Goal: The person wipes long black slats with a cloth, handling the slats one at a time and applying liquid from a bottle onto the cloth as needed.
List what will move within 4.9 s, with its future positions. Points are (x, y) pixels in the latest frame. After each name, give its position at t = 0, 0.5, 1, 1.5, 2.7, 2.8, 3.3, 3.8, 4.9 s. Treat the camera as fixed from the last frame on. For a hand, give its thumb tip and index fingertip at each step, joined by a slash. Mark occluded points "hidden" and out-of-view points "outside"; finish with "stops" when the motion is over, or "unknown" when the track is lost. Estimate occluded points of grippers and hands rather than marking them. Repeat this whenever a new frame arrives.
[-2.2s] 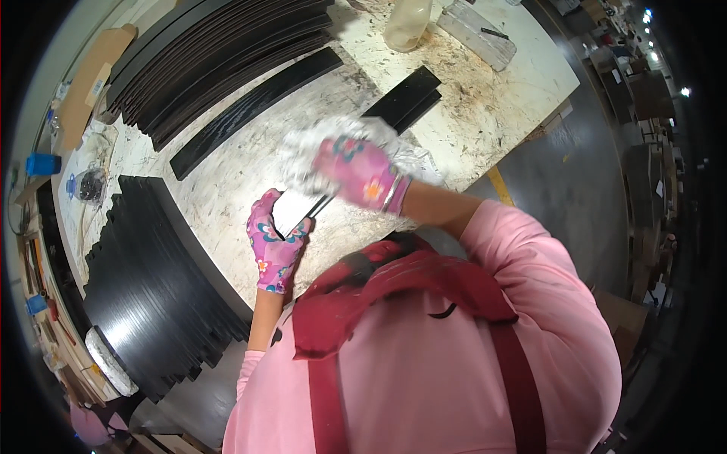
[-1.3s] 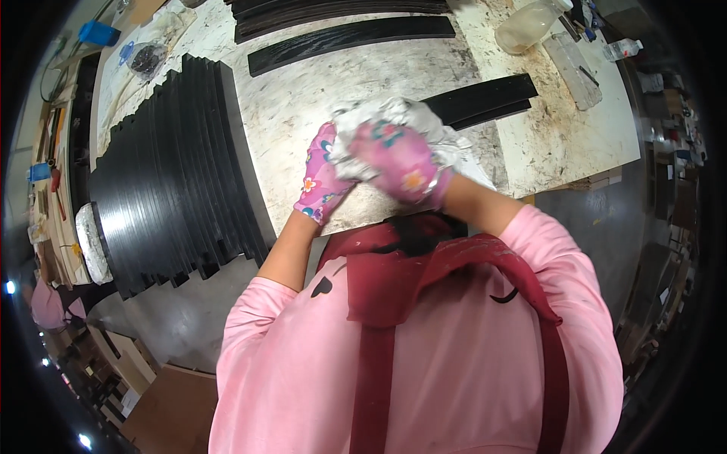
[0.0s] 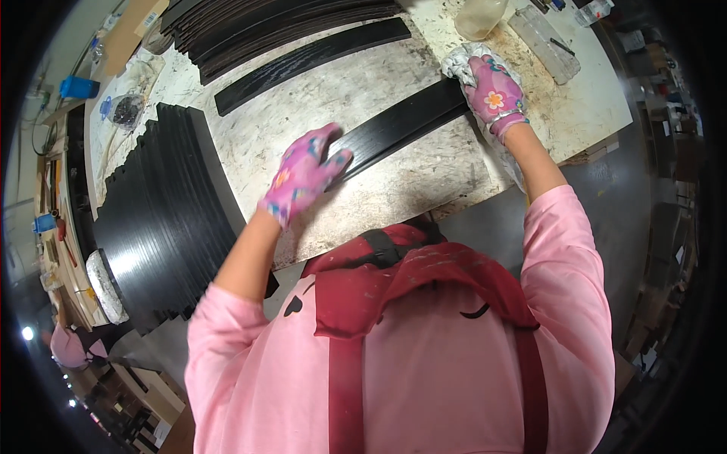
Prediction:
stained white cloth: (463, 66) (468, 63) (514, 104) (539, 102) outside outside (516, 80) (495, 135) (495, 132)
translucent bottle with white cap: (482, 15) (482, 15) (482, 15) (482, 15) hidden hidden (477, 38) (464, 38) (485, 71)
long black slat: (407, 119) (387, 123) (411, 108) stops
left hand: (351, 155)/(337, 131) (326, 153)/(308, 118) (348, 170)/(329, 124) (404, 70)/(402, 30) (450, 28)/(447, 20) (447, 28)/(440, 24) (449, 41)/(490, 5) (440, 27)/(495, 24) (463, 77)/(494, 49)
right hand: (468, 89)/(469, 65) (457, 88)/(463, 66) (507, 63)/(509, 53) (569, 99)/(558, 88) outside outside (539, 89)/(532, 71) (531, 125)/(514, 107) (539, 120)/(524, 99)

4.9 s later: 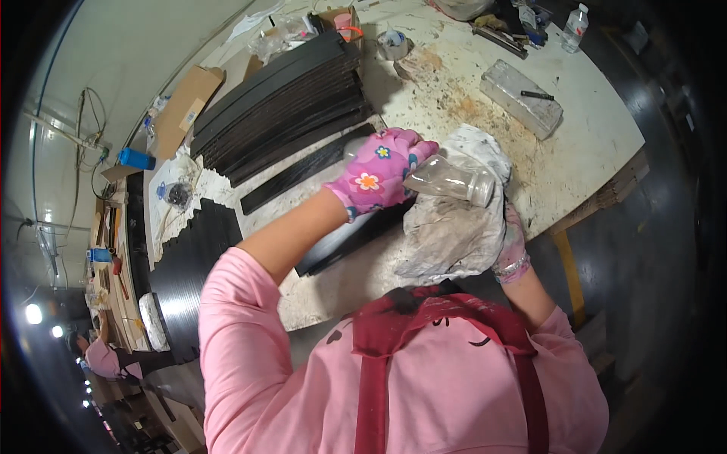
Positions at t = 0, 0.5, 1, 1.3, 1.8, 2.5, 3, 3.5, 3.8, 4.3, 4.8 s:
stained white cloth: (457, 221) (507, 179) (517, 181) (376, 183) (329, 231) (371, 207) (341, 224) (405, 168) (361, 203) (461, 151) (452, 166)
translucent bottle with white cap: (423, 173) (425, 85) (425, 93) stops
long black slat: (363, 227) (363, 227) (363, 227) (348, 224) (344, 227) (346, 230) (345, 228) (351, 228) (356, 222) (358, 220) (365, 229)
left hand: (408, 181)/(434, 145) (449, 102)/(420, 72) (334, 190)/(324, 158) (327, 269)/(312, 240) (329, 266)/(317, 240) (327, 267)/(315, 240) (326, 261)/(310, 238) (332, 265)/(320, 242) (327, 266)/(313, 243) (321, 266)/(303, 235) (383, 234)/(366, 209)
right hand: (506, 198)/(484, 182) (551, 186)/(531, 166) (568, 185)/(547, 166) (390, 208)/(388, 188) (333, 246)/(329, 226) (362, 222)/(367, 195) (350, 244)/(350, 223) (398, 190)/(406, 172) (365, 223)/(368, 206) (465, 154)/(469, 139) (461, 161)/(455, 133)

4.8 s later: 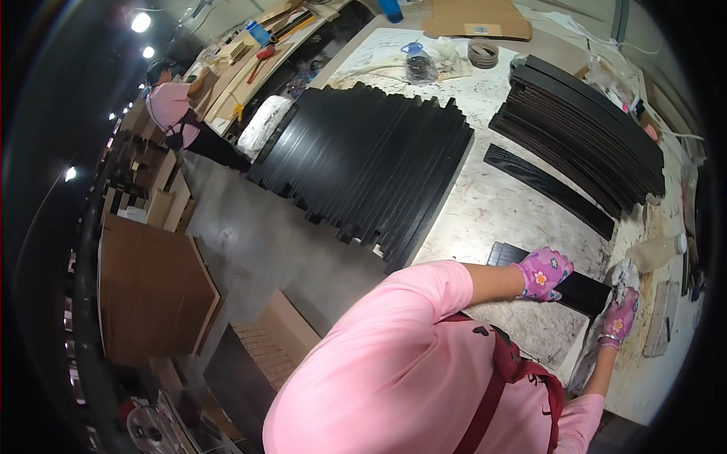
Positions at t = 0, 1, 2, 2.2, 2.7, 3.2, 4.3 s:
stained white cloth: (608, 301) (612, 295) (621, 306) (621, 298) (666, 324) (683, 234) (640, 319)
translucent bottle with white cap: (655, 253) (655, 253) (655, 253) (655, 253) (655, 253) (651, 249) (684, 263)
long black slat: (553, 280) (566, 280) (573, 286) (576, 285) (599, 293) stops
left hand: (555, 296)/(564, 268) (553, 294)/(565, 263) (551, 293)/(564, 260) (551, 292)/(565, 259) (578, 287)/(604, 246) (642, 275)/(653, 242) (681, 258)/(685, 270)

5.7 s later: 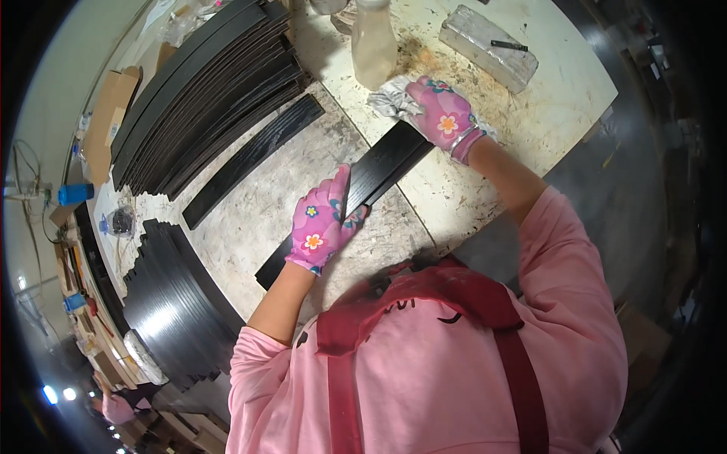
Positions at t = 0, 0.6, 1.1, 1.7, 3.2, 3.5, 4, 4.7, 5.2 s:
stained white cloth: (403, 100) (389, 129) (487, 126) (456, 142) (407, 123) (406, 125) (355, 176) (308, 248) (293, 213)
long black slat: (346, 195) (342, 206) (284, 198) (225, 280) (222, 290) stops
long black slat: hidden hidden (340, 205) (340, 205) (353, 208) (355, 209) (353, 211) (352, 198) (325, 210)
left hand: (364, 212)/(342, 168) (361, 214)/(341, 169) (265, 197)/(298, 189) (209, 266)/(220, 253) (317, 276)/(292, 251) (320, 274)/(295, 251) (308, 287)/(280, 268) (307, 288)/(279, 268) (276, 278)/(294, 282)
right hand: (405, 107)/(407, 96) (386, 158)/(375, 135) (485, 110)/(491, 91) (459, 129)/(456, 111) (408, 147)/(412, 131) (406, 160)/(408, 132) (354, 198)/(349, 179) (308, 280)/(298, 266) (311, 232)/(303, 213)

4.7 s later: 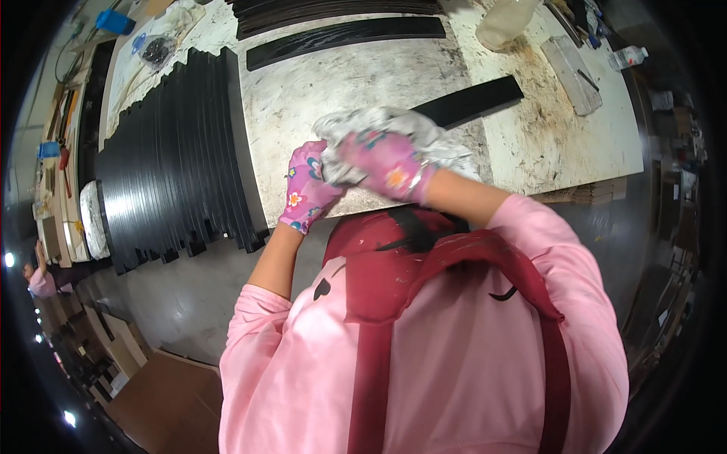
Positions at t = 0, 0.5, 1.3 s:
stained white cloth: (381, 131) (391, 88) (466, 74)
long black slat: (429, 117) (402, 112) (386, 128)
left hand: (348, 177)/(328, 144) (328, 147)/(339, 163) (309, 197)/(303, 202)
right hand: (361, 165)/(357, 146) (400, 113)/(400, 93) (461, 64)/(471, 54)

